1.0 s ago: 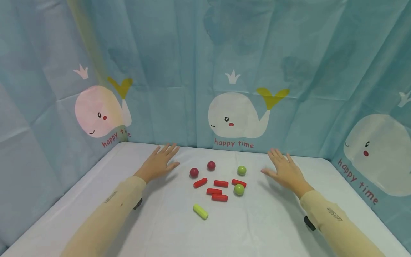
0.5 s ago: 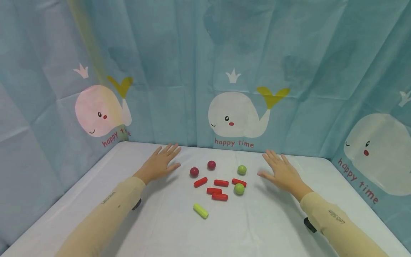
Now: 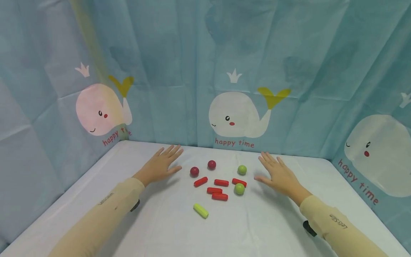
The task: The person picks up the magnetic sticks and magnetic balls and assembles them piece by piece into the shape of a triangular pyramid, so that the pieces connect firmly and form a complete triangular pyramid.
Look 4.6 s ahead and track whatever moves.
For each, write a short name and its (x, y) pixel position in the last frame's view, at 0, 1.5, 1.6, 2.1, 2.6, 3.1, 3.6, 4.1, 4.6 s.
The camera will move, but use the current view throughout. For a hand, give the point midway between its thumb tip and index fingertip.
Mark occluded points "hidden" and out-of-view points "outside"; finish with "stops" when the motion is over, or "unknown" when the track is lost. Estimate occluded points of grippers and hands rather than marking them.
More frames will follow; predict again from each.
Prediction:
right hand: (254, 169) (245, 177) unknown

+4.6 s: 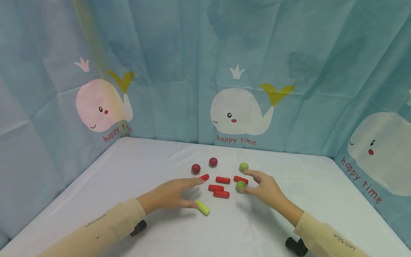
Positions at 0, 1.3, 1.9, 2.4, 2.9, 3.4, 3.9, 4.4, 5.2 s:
lime green magnetic stick: (202, 208) (202, 208) (203, 208) (203, 208) (206, 207) (209, 189) (211, 179) (214, 178) (217, 181)
green magnetic ball: (241, 186) (241, 187) (240, 187) (238, 187) (238, 186) (237, 182) (236, 181) (234, 181) (231, 183)
left hand: (196, 197) (199, 202) (198, 206) (199, 208) (200, 207) (203, 190) (205, 180) (208, 178) (212, 182)
right hand: (238, 182) (239, 182) (237, 185) (234, 186) (233, 186) (233, 182) (231, 181) (229, 182) (225, 183)

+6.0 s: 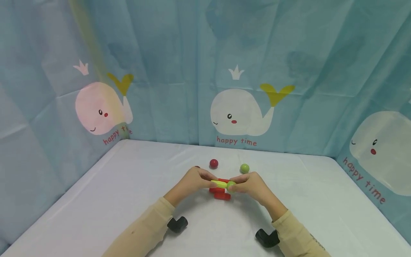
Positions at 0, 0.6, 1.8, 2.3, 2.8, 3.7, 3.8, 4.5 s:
left hand: (213, 184) (213, 183) (213, 182) (211, 180) (204, 171) (192, 162) (191, 163) (193, 170)

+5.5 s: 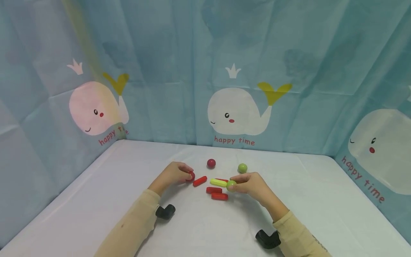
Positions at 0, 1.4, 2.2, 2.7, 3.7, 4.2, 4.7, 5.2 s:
green magnetic ball: (231, 186) (231, 186) (230, 188) (229, 188) (230, 188) (230, 189) (229, 193) (231, 197)
dark red magnetic ball: (191, 176) (199, 180) (202, 182) (202, 183) (204, 180) (205, 179) (206, 179) (208, 181)
left hand: (187, 176) (196, 180) (199, 181) (200, 182) (201, 179) (201, 179) (203, 179) (205, 180)
right hand: (226, 186) (224, 186) (224, 188) (222, 188) (223, 188) (223, 190) (221, 193) (221, 196)

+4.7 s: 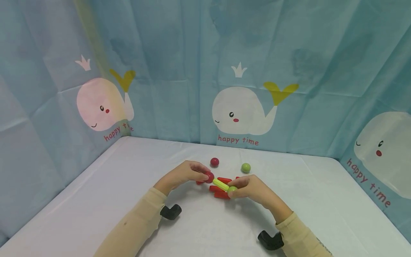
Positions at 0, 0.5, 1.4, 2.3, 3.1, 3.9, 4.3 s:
lime green magnetic stick: (221, 185) (223, 188) (227, 192) stops
green magnetic ball: (232, 191) (234, 195) (239, 201) stops
dark red magnetic ball: (209, 177) (211, 179) (215, 182) (217, 182) stops
left hand: (206, 177) (208, 178) (212, 181) (214, 181) (198, 173) (197, 180) (195, 185)

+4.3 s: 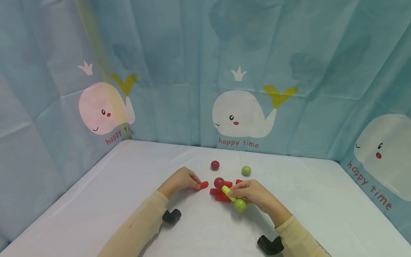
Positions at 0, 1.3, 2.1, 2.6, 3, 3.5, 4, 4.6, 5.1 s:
green magnetic ball: (240, 205) (240, 205) (240, 204) (240, 205) (240, 205) (239, 206) (240, 207) (240, 211) (239, 214)
red magnetic stick: (202, 186) (201, 185) (206, 186) (209, 187) stops
left hand: (195, 188) (194, 188) (200, 190) (202, 190) stops

